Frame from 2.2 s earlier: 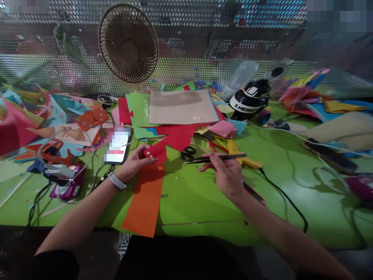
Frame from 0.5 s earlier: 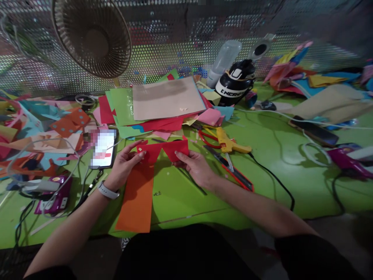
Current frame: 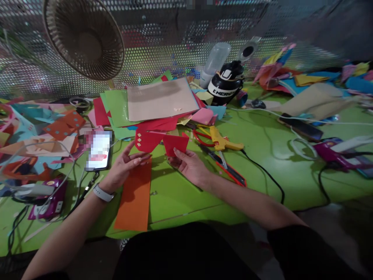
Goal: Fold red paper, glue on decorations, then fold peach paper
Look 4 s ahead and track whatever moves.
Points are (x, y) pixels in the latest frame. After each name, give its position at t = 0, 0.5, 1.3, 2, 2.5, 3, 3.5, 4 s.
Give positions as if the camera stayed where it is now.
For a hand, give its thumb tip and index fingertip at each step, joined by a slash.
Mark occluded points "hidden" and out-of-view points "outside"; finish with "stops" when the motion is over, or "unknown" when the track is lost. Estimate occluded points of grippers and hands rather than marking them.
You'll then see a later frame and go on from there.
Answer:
red paper cutout with diamonds: (162, 140) (148, 158) (124, 146) (140, 170) (138, 168) (138, 164) (138, 162) (137, 151)
orange paper strip: (135, 196) (135, 196) (132, 183) (137, 84) (136, 84) (129, 76) (119, 82) (118, 82)
left hand: (141, 160)/(141, 144) (140, 159)/(138, 147) (112, 147)/(108, 143) (125, 166)/(127, 159) (126, 162)/(128, 156) (127, 161)/(130, 155) (127, 159)/(130, 154) (131, 151)/(127, 147)
right hand: (174, 152)/(172, 150) (164, 167)/(159, 165) (144, 164)/(141, 163) (150, 89)/(153, 87) (146, 81)/(144, 78) (138, 82)/(139, 77) (123, 91)/(125, 88) (176, 122)/(174, 121)

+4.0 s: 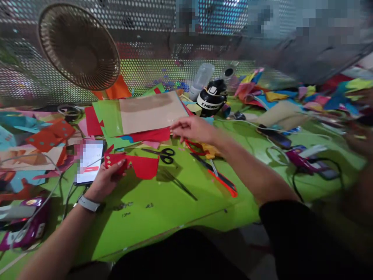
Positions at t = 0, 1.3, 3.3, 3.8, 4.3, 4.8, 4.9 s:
yellow hot glue gun: (210, 149) (222, 144) hidden (169, 169) (176, 171) (221, 150) (220, 151)
left hand: (126, 162)/(123, 158) (128, 163)/(127, 161) (132, 167)/(132, 164) (133, 167)/(133, 164) (132, 166)/(131, 163) (129, 160)/(128, 158) (129, 160)/(127, 159)
right hand: (171, 133)/(169, 133) (221, 154)/(218, 144) unknown

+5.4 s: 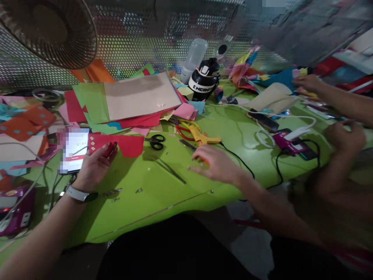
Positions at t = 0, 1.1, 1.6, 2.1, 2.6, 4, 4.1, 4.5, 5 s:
red paper cutout with diamonds: (117, 143) (120, 144) (119, 143) (119, 143) (120, 143) (128, 152) stops
metal tweezers: (171, 170) (197, 159) (212, 157) (208, 152) (205, 152) (158, 162) (158, 162) (159, 160) (162, 157)
left hand: (110, 145)/(107, 144) (112, 146)/(110, 143) (112, 145)/(110, 142) (113, 145)/(110, 143) (115, 145)/(111, 143) (121, 153)/(121, 151) stops
right hand: (190, 167)/(192, 159) (200, 155)/(196, 152) (196, 159)/(189, 159) (200, 155)/(196, 150) (200, 153)/(195, 148) (152, 164)/(144, 156) (153, 164)/(143, 156) (155, 165)/(146, 155) (156, 161)/(153, 152)

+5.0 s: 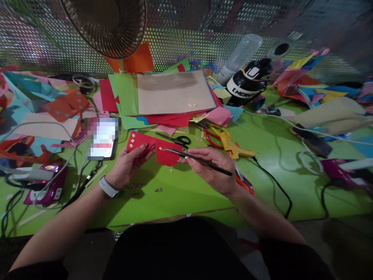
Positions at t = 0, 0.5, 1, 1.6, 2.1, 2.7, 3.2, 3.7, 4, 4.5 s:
metal tweezers: (198, 160) (193, 153) (192, 154) (190, 150) (189, 151) (188, 151) (189, 153) stops
right hand: (186, 163)/(185, 153) (186, 153)/(187, 147) (185, 152)/(186, 148) (185, 148)/(188, 145) (184, 148)/(188, 147) (183, 150)/(188, 148) (183, 152)/(189, 150) (188, 151)/(193, 149) (186, 152)/(190, 149) (185, 153)/(189, 151)

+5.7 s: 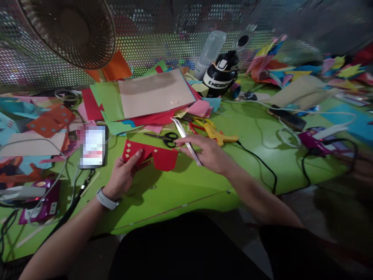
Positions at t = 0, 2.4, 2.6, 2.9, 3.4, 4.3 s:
red paper cutout with diamonds: (152, 154) (142, 150) stops
metal tweezers: (187, 142) (189, 179) stops
yellow hot glue gun: (217, 134) hidden (180, 153) (177, 154) (177, 155) (209, 154)
tiny peach paper diamond: (155, 151) (146, 146) (146, 146) (146, 146) (146, 146) (145, 143)
left hand: (142, 153)/(142, 152) (132, 150)/(133, 149) (132, 149)/(133, 149) (132, 149)/(133, 149) (132, 149)/(133, 149) (132, 146)/(131, 147)

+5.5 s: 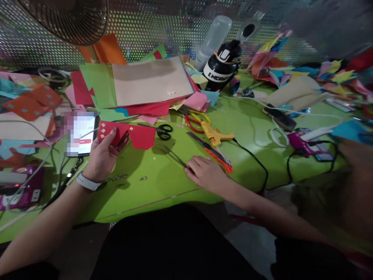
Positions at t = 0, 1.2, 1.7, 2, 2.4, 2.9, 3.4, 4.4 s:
red paper cutout with diamonds: (127, 132) (128, 135) (129, 135) (131, 137) (136, 142) stops
metal tweezers: (175, 157) (181, 165) (177, 160) (181, 162) (175, 154) (171, 139) (168, 139) (167, 135)
tiny peach paper diamond: (131, 128) (132, 131) (133, 132) (135, 134) (140, 138) stops
tiny peach paper diamond: hidden (153, 161) (154, 160) (155, 160) (149, 150) (141, 146) (143, 148) (143, 143)
left hand: (116, 129)/(115, 131) (117, 133)/(117, 132) (119, 133)/(118, 133) (121, 135)/(122, 134) (126, 139)/(127, 140) stops
right hand: (185, 168)/(189, 169) (170, 165)/(165, 163) (164, 162)/(160, 159) (168, 163)/(162, 160) (158, 152)/(150, 152) (163, 141)/(160, 140) (160, 140)/(159, 140) (163, 132)/(162, 133)

